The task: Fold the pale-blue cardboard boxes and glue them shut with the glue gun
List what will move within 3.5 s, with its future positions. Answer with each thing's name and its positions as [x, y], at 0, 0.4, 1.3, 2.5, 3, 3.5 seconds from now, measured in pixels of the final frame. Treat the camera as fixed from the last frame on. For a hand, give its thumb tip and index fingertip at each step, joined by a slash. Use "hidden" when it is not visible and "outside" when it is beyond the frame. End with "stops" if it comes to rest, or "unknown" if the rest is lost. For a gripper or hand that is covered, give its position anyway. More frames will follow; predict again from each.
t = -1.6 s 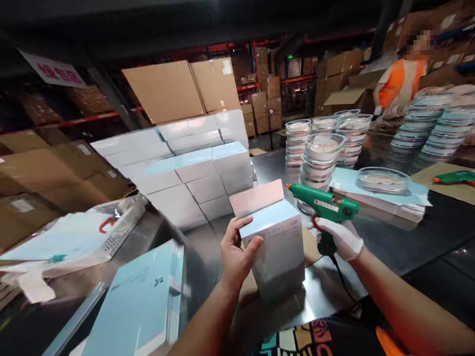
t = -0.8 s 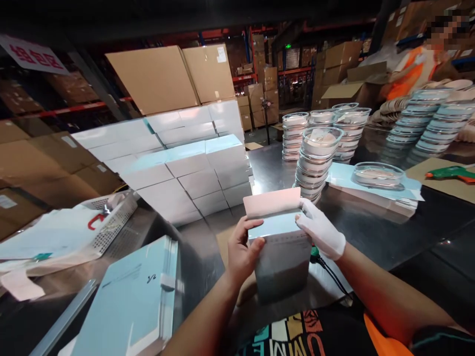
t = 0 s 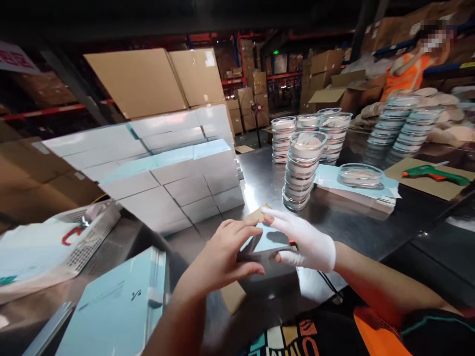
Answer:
pale-blue cardboard box: [269, 259] [235, 208] [259, 228] [230, 224] [255, 177] [250, 210]
clear oval plastic case: [307, 144] [311, 143] [308, 143] [283, 147] [299, 174] [286, 144]
left hand: [268, 262]/[268, 235] [215, 230]/[195, 215] [247, 255]/[231, 237] [228, 256]/[230, 240] [248, 203]/[257, 193] [240, 241]/[226, 225]
right hand: [281, 259]/[266, 222] [304, 149]/[309, 138] [312, 146]/[312, 151] [287, 161]/[286, 163] [264, 175]/[267, 176] [313, 133]/[312, 145]

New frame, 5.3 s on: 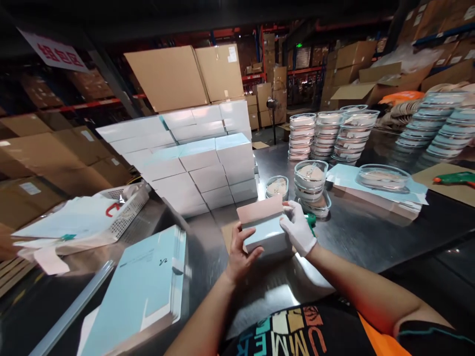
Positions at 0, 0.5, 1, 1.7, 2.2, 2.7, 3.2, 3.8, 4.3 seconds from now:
pale-blue cardboard box: [267, 232] [258, 237] [253, 242] [256, 238] [256, 240] [259, 243] [257, 243] [265, 245] [258, 233]
green glue gun: [310, 222] [298, 229] [286, 237] [297, 223] [298, 217] [300, 224] stops
left hand: [262, 246]/[252, 230] [245, 239]/[240, 226] [247, 239]/[239, 228] [251, 242]/[242, 230] [244, 240]/[237, 227] [245, 243]/[240, 230] [247, 248]/[241, 237] [252, 257]/[260, 246] [243, 255]/[240, 238]

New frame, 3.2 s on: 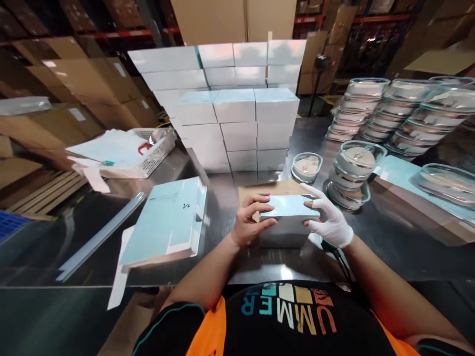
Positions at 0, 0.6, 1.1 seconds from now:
pale-blue cardboard box: [286, 220] [295, 224] [284, 209]
left hand: [276, 221]/[272, 209] [279, 232]/[291, 224] [268, 226]/[263, 208]
right hand: [303, 221]/[303, 207] [299, 231]/[297, 197] [300, 218]/[295, 197]

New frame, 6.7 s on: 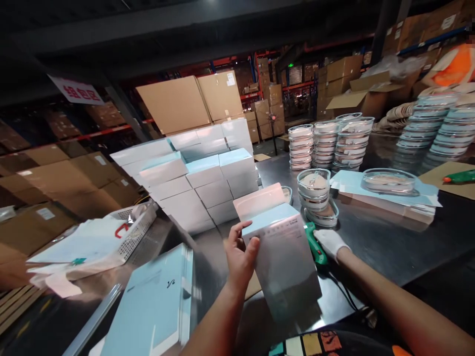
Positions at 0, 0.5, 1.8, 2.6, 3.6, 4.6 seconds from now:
pale-blue cardboard box: [284, 259] [285, 259] [229, 214] [263, 254] [266, 253] [254, 253]
green glue gun: [315, 242] [321, 263] [321, 263] [321, 263] [321, 263] [267, 263]
clear oval plastic case: [286, 194] [286, 194] [279, 198] [291, 242] hidden hidden
left hand: [258, 236]/[250, 225] [269, 246]/[260, 233] [226, 242]/[215, 232] [268, 279]/[255, 252] [263, 274]/[250, 256] [249, 264]/[239, 252]
right hand: [306, 222]/[310, 236] [295, 225]/[286, 212] [272, 203]/[275, 200] [314, 224]/[303, 215] [282, 229]/[280, 217] [281, 264]/[282, 265]

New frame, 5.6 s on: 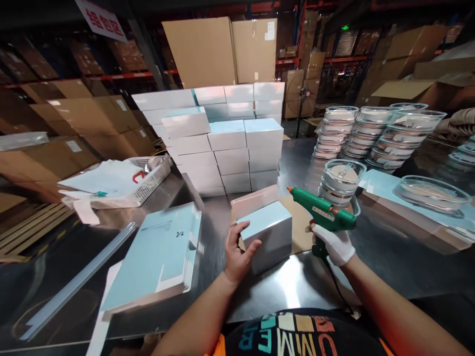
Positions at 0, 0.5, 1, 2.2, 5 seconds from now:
pale-blue cardboard box: [266, 233] [268, 237] [271, 239] [280, 232] [231, 112]
pale-blue cardboard box: [154, 254] [154, 254] [154, 254] [154, 254] [310, 234]
left hand: [258, 240]/[248, 225] [255, 240]/[250, 225] [256, 242]/[245, 226] [258, 249]/[234, 210] [296, 237]/[282, 209]

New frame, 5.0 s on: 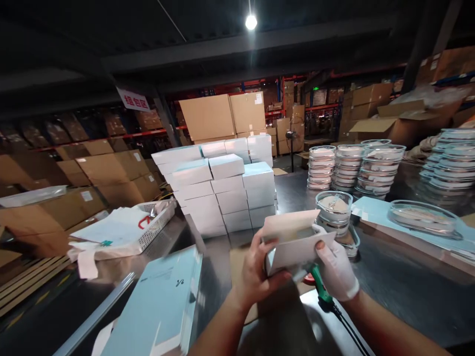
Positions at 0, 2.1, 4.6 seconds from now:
pale-blue cardboard box: [297, 267] [287, 275] hidden
green glue gun: [320, 284] [321, 262] [314, 266]
clear oval plastic case: [334, 204] [334, 204] [316, 218]
left hand: [290, 273]/[275, 244] [266, 247]/[258, 236] unknown

